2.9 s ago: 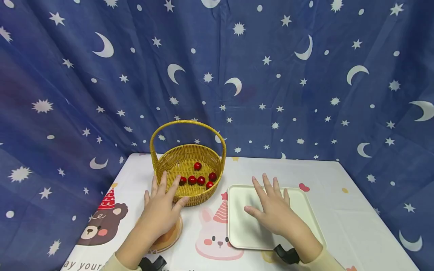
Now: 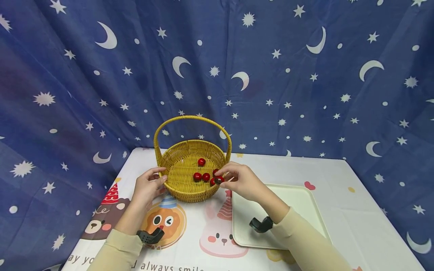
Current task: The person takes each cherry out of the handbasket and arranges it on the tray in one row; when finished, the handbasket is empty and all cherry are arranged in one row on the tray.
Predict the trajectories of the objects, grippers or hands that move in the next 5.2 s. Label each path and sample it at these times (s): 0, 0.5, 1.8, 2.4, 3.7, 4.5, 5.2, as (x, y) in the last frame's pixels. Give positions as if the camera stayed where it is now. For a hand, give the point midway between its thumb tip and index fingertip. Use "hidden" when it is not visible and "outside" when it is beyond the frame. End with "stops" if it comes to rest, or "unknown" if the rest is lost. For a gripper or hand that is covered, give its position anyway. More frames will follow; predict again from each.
red cherry: (219, 180) (243, 198) (238, 198) stops
red cherry: (197, 177) (197, 177) (197, 177) (197, 177) (193, 171) (235, 184) (252, 199)
right hand: (217, 181) (242, 199) (237, 196) (208, 179) (190, 173) (233, 186) (249, 200)

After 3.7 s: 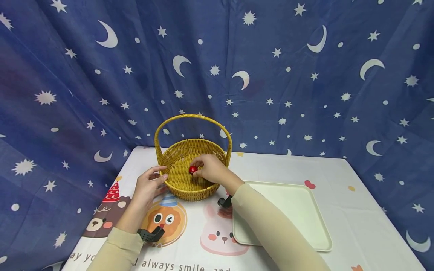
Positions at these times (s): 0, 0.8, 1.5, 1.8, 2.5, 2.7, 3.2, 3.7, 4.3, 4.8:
red cherry: (193, 170) (235, 183) (252, 197) (251, 198) hidden hidden hidden hidden (250, 199) (250, 199)
red cherry: (206, 176) (206, 176) (206, 176) (206, 176) (206, 176) (206, 176) (205, 175) (200, 173) (213, 171) (249, 183)
right hand: (191, 172) (233, 185) (249, 199) (249, 198) (218, 181) (205, 175) (201, 172) (196, 174) (208, 174) (245, 185)

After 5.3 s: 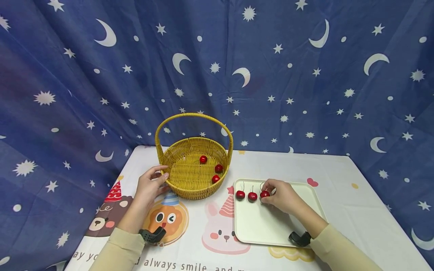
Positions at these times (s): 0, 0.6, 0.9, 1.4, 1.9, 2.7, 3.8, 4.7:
red cherry: (216, 178) (216, 178) (216, 178) (216, 178) hidden hidden (201, 172) (266, 186)
right hand: (261, 197) (263, 200) (262, 193) (224, 178) (201, 173) (205, 182) (197, 176) (263, 187)

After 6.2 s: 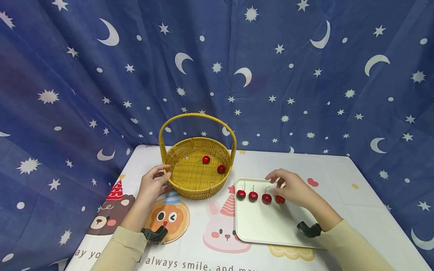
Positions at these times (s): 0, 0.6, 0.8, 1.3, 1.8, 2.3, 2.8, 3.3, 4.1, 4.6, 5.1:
red cherry: (206, 160) (206, 160) (206, 160) (205, 159) (201, 161) (207, 163) (247, 177) (285, 189) (294, 200) stops
right hand: (268, 186) (212, 172) (203, 164) (201, 161) (197, 164) (203, 166) (243, 179) (280, 191) (287, 203) (284, 189) (234, 180)

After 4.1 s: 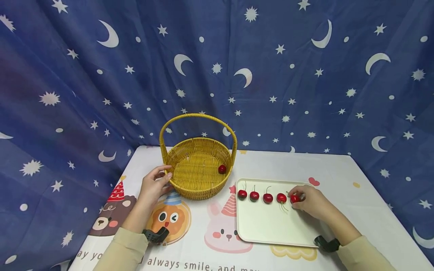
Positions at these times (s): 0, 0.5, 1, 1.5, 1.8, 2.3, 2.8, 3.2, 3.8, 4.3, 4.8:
red cherry: (222, 169) (222, 169) (222, 169) (215, 169) (212, 169) (207, 170) (200, 169) (206, 173) (248, 184) (293, 191) (306, 198)
right hand: (289, 202) (285, 188) (235, 179) (201, 165) (201, 166) (205, 171) (195, 167) (202, 174) (246, 186) (290, 193) (304, 199)

